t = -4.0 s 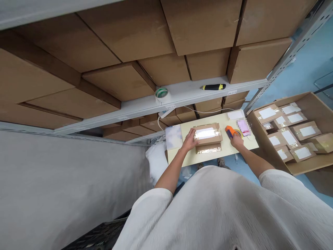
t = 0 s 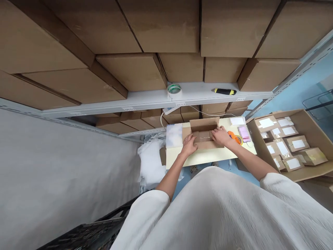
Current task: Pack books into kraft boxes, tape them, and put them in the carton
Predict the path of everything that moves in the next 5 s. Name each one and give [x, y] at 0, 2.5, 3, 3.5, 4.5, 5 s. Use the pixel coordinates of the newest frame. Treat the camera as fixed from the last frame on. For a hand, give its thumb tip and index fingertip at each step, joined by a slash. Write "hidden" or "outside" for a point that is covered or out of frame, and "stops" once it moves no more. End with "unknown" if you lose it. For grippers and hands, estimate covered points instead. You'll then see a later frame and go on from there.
book in white wrapping: [174, 135] [171, 134] [168, 122] [204, 129] [206, 132] [206, 132]
left hand: [195, 145]/[196, 138] [169, 140]/[165, 138] [161, 134]/[158, 130] [193, 132]/[196, 129] [181, 136]/[178, 132] [195, 151]/[197, 136]
right hand: [212, 135]/[213, 135] [215, 145]/[212, 124] [213, 144]/[211, 124] [215, 142]/[219, 122] [223, 132]/[228, 125] [220, 129]/[217, 128]

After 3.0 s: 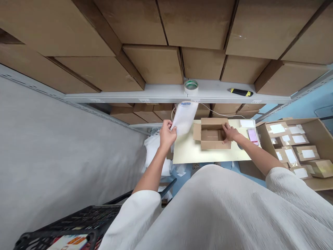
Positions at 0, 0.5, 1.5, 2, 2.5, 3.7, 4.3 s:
book in white wrapping: [184, 117] [218, 128] [219, 131] [219, 131] [219, 131] hidden hidden
left hand: [174, 128]/[172, 124] [204, 130]/[208, 127] [191, 132]/[189, 128] [204, 149]/[207, 134] [205, 135]/[203, 128] [210, 140]/[212, 133] [210, 141]/[212, 133]
right hand: [221, 144]/[221, 124] [224, 142]/[229, 123] [233, 133]/[238, 127] [231, 129]/[227, 128] [232, 125]/[230, 125] [236, 134]/[236, 131] [238, 143]/[239, 144]

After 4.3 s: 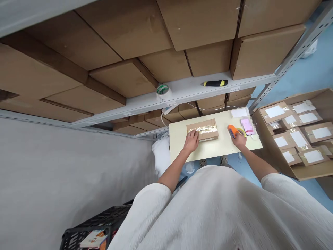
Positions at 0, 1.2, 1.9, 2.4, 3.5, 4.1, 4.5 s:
orange and blue tape dispenser: [235, 132] [193, 128] [203, 126] [201, 127] [187, 129] stops
left hand: [198, 139]/[199, 131] [198, 139]/[199, 131] [195, 127]/[196, 124] [200, 125]/[195, 122] [182, 132]/[177, 131] [190, 132]/[187, 131] unknown
right hand: [231, 136]/[233, 136] [207, 124]/[210, 125] [216, 131]/[217, 124] [215, 131]/[214, 125] [211, 129]/[210, 124] stops

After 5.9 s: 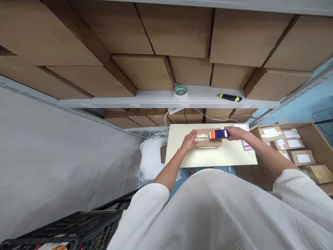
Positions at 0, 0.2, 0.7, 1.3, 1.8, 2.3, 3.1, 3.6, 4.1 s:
orange and blue tape dispenser: [219, 134] [232, 135] [237, 135] [228, 137] [225, 141] [241, 139] [204, 98] [203, 95] [203, 92]
right hand: [229, 139]/[226, 134] [242, 139]/[238, 134] [246, 140]/[242, 135] [234, 141]/[231, 135] [230, 147]/[226, 140] [239, 143]/[242, 142] [210, 102]/[209, 98] [208, 99]/[207, 91] [237, 141]/[235, 139]

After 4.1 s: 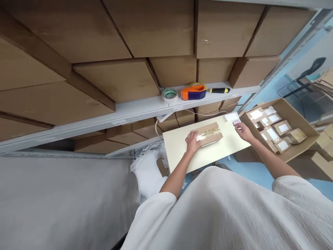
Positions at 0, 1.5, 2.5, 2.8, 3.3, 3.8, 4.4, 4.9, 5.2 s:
white shipping label: [232, 117] [232, 117] [232, 112] [232, 112] [233, 112] [228, 114] [223, 114] [219, 117] [215, 119]
left hand: [198, 141]/[199, 132] [229, 123]/[231, 120] [235, 113]/[233, 111] [235, 113]/[234, 110] [234, 113]/[233, 110] [228, 114]/[227, 111] [221, 114]/[219, 109] [220, 116]/[214, 111] [217, 118]/[211, 113]
right hand: [235, 128]/[233, 127] [234, 116]/[233, 115] [237, 111]/[235, 109] [236, 111]/[234, 109] [236, 111]/[236, 110] [239, 112]/[236, 113] [239, 114]/[237, 114] [233, 114]/[231, 114] [224, 122]/[223, 118]

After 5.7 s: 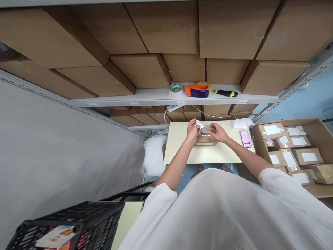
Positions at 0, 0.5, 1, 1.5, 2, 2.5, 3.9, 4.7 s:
white shipping label: [202, 126] [196, 130] [199, 129] [203, 132] stops
left hand: [200, 126]/[196, 119] [192, 128]/[190, 120] [192, 129]/[191, 120] [194, 129]/[194, 127] [195, 134]/[193, 128] [195, 135]/[194, 129] [201, 144]/[202, 132] [199, 143]/[193, 131]
right hand: [208, 132]/[209, 127] [199, 134]/[201, 129] [203, 132]/[203, 128] [208, 135]/[209, 128] [211, 134]/[213, 127] [211, 134]/[211, 126] [201, 142]/[202, 132] [208, 138]/[215, 130]

